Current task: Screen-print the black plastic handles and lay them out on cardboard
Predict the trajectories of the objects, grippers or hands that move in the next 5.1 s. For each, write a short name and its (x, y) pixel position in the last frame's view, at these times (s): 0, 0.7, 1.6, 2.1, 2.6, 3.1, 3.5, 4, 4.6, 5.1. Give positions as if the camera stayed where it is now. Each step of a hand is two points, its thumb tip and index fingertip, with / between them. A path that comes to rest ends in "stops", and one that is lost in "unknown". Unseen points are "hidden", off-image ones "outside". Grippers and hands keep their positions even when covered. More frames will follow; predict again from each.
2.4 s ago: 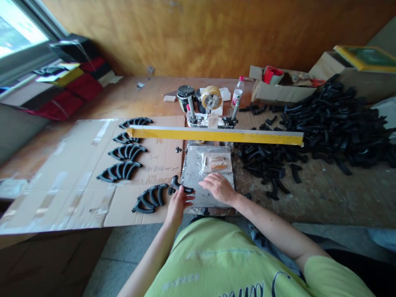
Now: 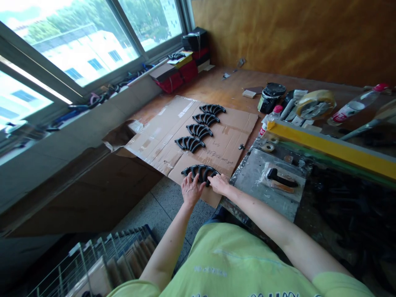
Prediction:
yellow-edged screen printing frame: (334, 148) (334, 148) (334, 148) (275, 171) (268, 192) (269, 192) (274, 194) (313, 169) (332, 161) (332, 161)
small ink-covered squeegee: hidden hidden hidden hidden (297, 156) (279, 182) (282, 184) hidden hidden hidden
nested bunch of black handles: (202, 172) (184, 159) stops
black plastic handle: (187, 173) (171, 159) stops
black plastic handle: (282, 179) (282, 179) (282, 179) (282, 179) (282, 179) (282, 179) (282, 179) (282, 179) (242, 174) hidden
left hand: (205, 183)/(199, 175) (190, 168)/(185, 163) (240, 158)/(237, 151) (261, 144)/(262, 147) (249, 174)/(244, 165) (247, 173)/(245, 168) (250, 173)/(246, 168) (267, 134)/(268, 139) (249, 175)/(248, 184) unknown
right hand: (211, 184)/(209, 181) (193, 174)/(190, 167) (267, 187)/(271, 174) (351, 197)/(343, 189) (294, 159)/(294, 154) (286, 184)/(282, 186) (286, 184)/(280, 182) (341, 169)/(338, 165) (292, 202)/(287, 199) (308, 197)/(304, 190)

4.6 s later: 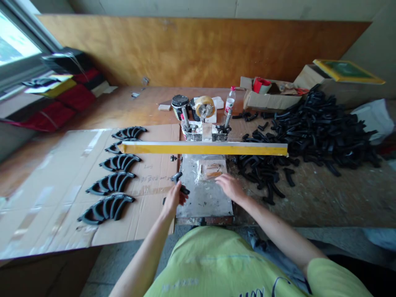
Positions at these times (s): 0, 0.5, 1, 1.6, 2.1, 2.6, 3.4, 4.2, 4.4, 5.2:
yellow-edged screen printing frame: (205, 148) (205, 148) (208, 171) (206, 183) (207, 185) (212, 156) (221, 143) (216, 144) (211, 168) (207, 185)
black plastic handle: (180, 183) hidden hidden (160, 182) stops
black plastic handle: hidden (223, 168) hidden hidden hidden (207, 171) (145, 193) hidden hidden (153, 187)
right hand: (219, 183)/(217, 182) (228, 172)/(224, 168) (227, 160)/(226, 161) (207, 166)/(206, 167) (207, 174)/(204, 174) (235, 141)/(234, 139) (250, 175)/(244, 171) (223, 163)/(226, 160) (236, 155)/(235, 153) (209, 169)/(209, 171)

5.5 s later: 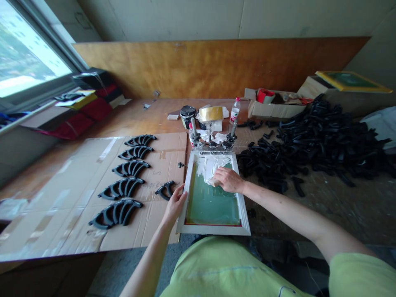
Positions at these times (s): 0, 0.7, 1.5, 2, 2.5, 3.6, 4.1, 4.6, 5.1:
yellow-edged screen printing frame: (213, 192) (221, 153) (221, 153) (221, 153) (213, 188) (211, 191) (211, 192) (221, 160) (219, 154)
black plastic handle: hidden (217, 175) (157, 200) hidden hidden (159, 197) stops
black plastic handle: hidden hidden (267, 181) (215, 176) hidden hidden hidden (212, 177) (177, 195)
left hand: (188, 191)/(185, 185) (178, 158)/(184, 157) (161, 196)/(168, 206) (169, 167)/(172, 172) (175, 174)/(184, 174) (188, 192)/(187, 186) (188, 191)/(187, 186) (173, 154)/(179, 152) (180, 194)/(187, 198)
right hand: (216, 180)/(214, 180) (224, 177)/(223, 174) (271, 181)/(266, 181) (218, 178)/(214, 176) (241, 163)/(237, 161) (217, 177)/(213, 179) (215, 176)/(210, 175) (244, 153)/(243, 152) (191, 196)/(190, 194)

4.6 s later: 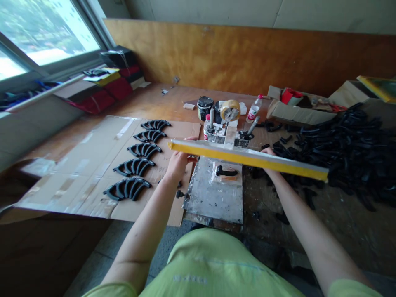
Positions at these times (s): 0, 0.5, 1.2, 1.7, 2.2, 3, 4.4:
yellow-edged screen printing frame: (238, 157) (238, 150) (238, 150) (238, 150) (238, 150) (229, 172) (221, 187)
black plastic handle: (226, 172) (189, 183) (156, 187) (163, 184) stops
left hand: (191, 143)/(196, 142) (189, 183)/(195, 188) (160, 188)/(160, 189) (169, 190)/(167, 190) (171, 183)/(168, 181) (188, 152)/(196, 157) (196, 181)/(195, 175)
right hand: (258, 153)/(257, 153) (200, 187)/(198, 184) (180, 181)/(178, 180) (250, 170)/(246, 168) (264, 173)/(269, 170) (252, 166)/(247, 162) (224, 176)/(220, 174)

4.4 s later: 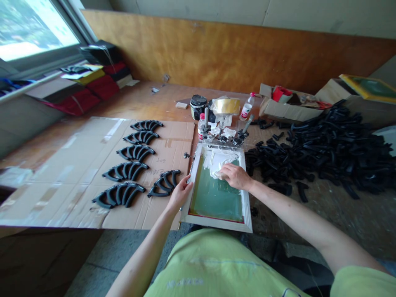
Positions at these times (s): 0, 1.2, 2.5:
yellow-edged screen printing frame: (218, 186) (249, 145) (249, 145)
left hand: (193, 182)/(192, 176) (158, 196)/(168, 201) (156, 200)/(158, 201)
right hand: (222, 175)/(218, 174) (173, 194)/(171, 188) (163, 198)/(160, 193)

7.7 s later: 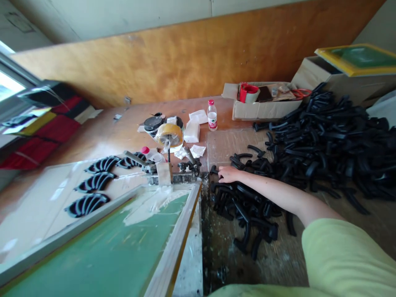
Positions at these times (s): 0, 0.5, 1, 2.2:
black plastic handle: (216, 172) (225, 193) (170, 227) hidden
right hand: (219, 183)/(219, 181) (230, 200)/(221, 192) (175, 229)/(171, 223) (190, 209)/(188, 194)

